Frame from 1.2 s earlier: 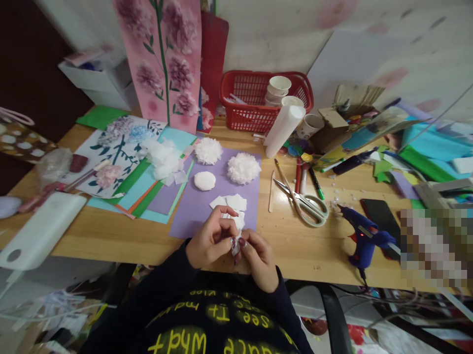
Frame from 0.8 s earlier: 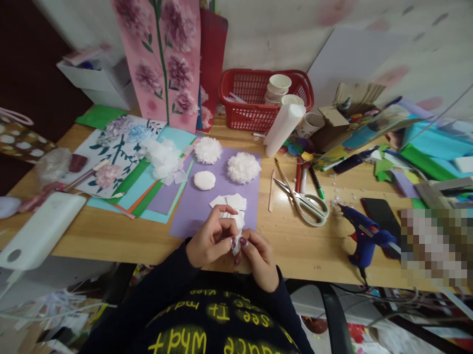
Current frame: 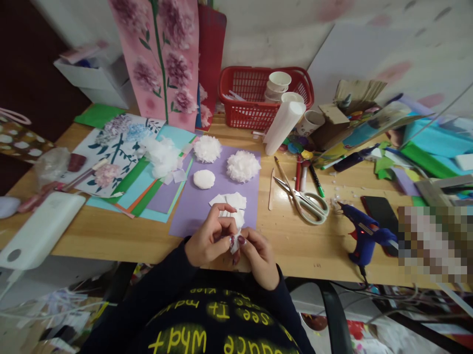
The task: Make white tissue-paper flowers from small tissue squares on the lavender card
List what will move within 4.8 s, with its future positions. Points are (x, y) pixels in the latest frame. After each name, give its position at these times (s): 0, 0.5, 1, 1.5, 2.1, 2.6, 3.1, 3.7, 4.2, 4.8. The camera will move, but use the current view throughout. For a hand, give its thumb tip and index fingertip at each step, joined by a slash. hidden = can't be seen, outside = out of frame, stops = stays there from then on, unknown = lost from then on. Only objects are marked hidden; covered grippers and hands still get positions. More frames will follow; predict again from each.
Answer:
small white tissue square: (235, 243) (234, 243) (233, 238) (234, 238) (235, 234) (218, 227) (211, 226) (161, 174) hidden hidden
small white tissue square: hidden hidden hidden hidden hidden hidden hidden hidden (222, 210) (235, 219)
left hand: (239, 237)/(233, 216) (238, 237)/(233, 215) (232, 232)/(228, 211) (230, 231)/(228, 210) (203, 217)/(204, 200) (221, 230)/(216, 210) (215, 235)/(219, 215) (171, 179)/(169, 166) (217, 209)/(220, 206) (238, 225)/(229, 224)
right hand: (240, 237)/(238, 252) (241, 236)/(238, 252) (243, 234)/(239, 247) (242, 235)/(238, 248) (244, 234)/(240, 245) (239, 242)/(231, 243) (236, 231)/(235, 235) (246, 225)/(242, 222) (245, 220)/(244, 220) (254, 225)/(253, 225)

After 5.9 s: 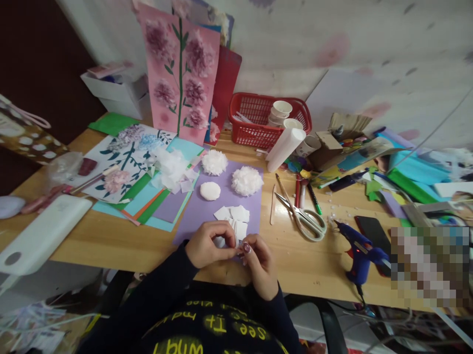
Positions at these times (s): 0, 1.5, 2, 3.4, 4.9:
small white tissue square: (240, 248) (240, 243) (242, 241) (249, 233) (245, 235)
left hand: (241, 249)/(231, 251) (234, 240)/(244, 241) (232, 244)/(239, 224) (225, 229)/(224, 215) (241, 248)/(232, 220)
right hand: (246, 244)/(242, 253) (245, 245)/(241, 247) (250, 242)/(244, 241) (257, 236)/(251, 237) (247, 241)/(246, 242)

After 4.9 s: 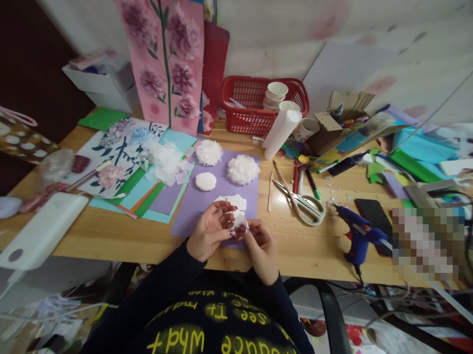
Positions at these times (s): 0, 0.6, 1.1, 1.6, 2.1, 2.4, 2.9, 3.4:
left hand: (236, 235)/(227, 208) (237, 227)/(228, 210) (242, 233)/(239, 217) (228, 224)/(233, 212) (234, 227)/(236, 225) (237, 231)/(233, 233) (235, 232)/(240, 225) (233, 228)/(241, 226)
right hand: (243, 228)/(242, 229) (240, 232)/(237, 236) (245, 231)/(241, 238) (244, 229)/(238, 239) (245, 229)/(237, 238) (247, 230)/(236, 239) (245, 231)/(240, 239) (243, 231)/(236, 236)

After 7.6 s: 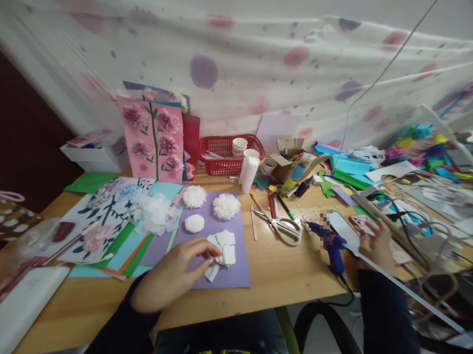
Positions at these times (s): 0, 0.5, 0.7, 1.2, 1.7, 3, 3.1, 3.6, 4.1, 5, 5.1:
small white tissue square: hidden hidden hidden (225, 257) (231, 261) (228, 256) (236, 257) stops
left hand: (217, 269)/(226, 272) (220, 242)/(221, 240) (225, 258)/(229, 250) (223, 248)/(223, 252) (227, 253)/(227, 243) (225, 254)/(219, 258) (230, 257)/(220, 256) (240, 271)/(230, 258) (240, 272)/(231, 259) (228, 261)/(234, 262) (227, 261)/(232, 262)

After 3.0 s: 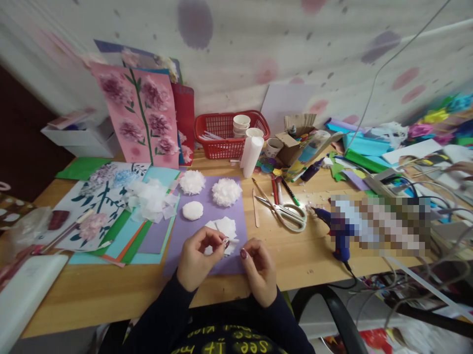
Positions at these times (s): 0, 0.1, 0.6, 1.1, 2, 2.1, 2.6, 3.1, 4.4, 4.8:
small white tissue square: (228, 245) (236, 246) (235, 251) (235, 250) (236, 249) (234, 248) (237, 247) (239, 251) (238, 246) (241, 244)
left hand: (225, 243)/(218, 246) (230, 246)/(219, 245) (240, 261)/(230, 247) (240, 262)/(231, 247) (228, 250)/(235, 251) (227, 249)/(232, 251) (213, 241)/(224, 242) (231, 243)/(228, 234) (231, 245)/(239, 245) (232, 248)/(240, 247)
right hand: (245, 250)/(242, 254) (241, 253)/(239, 261) (242, 255)/(236, 268) (240, 254)/(234, 265) (241, 253)/(235, 263) (241, 253)/(235, 263) (243, 251)/(238, 262) (247, 255)/(240, 266) (245, 249)/(238, 254) (246, 250)/(237, 256)

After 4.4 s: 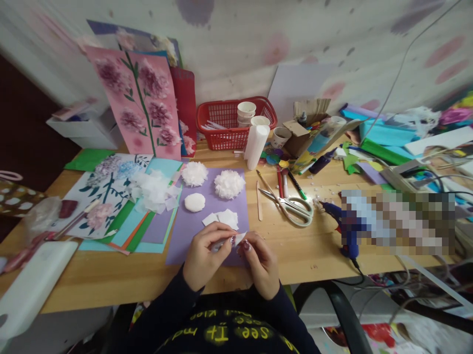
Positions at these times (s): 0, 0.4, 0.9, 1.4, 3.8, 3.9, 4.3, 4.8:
small white tissue square: hidden hidden hidden hidden (223, 224) (225, 226) (222, 237) (231, 253)
left hand: (231, 238)/(240, 238) (233, 241)/(240, 240) (221, 232)/(225, 232) (234, 241)/(231, 236) unknown
right hand: (246, 243)/(238, 247) (247, 243)/(237, 250) (248, 240)/(242, 253) (239, 248)/(232, 249) (230, 230)/(231, 234) (236, 228)/(238, 233) (243, 236)/(245, 236) (238, 252)/(235, 271)

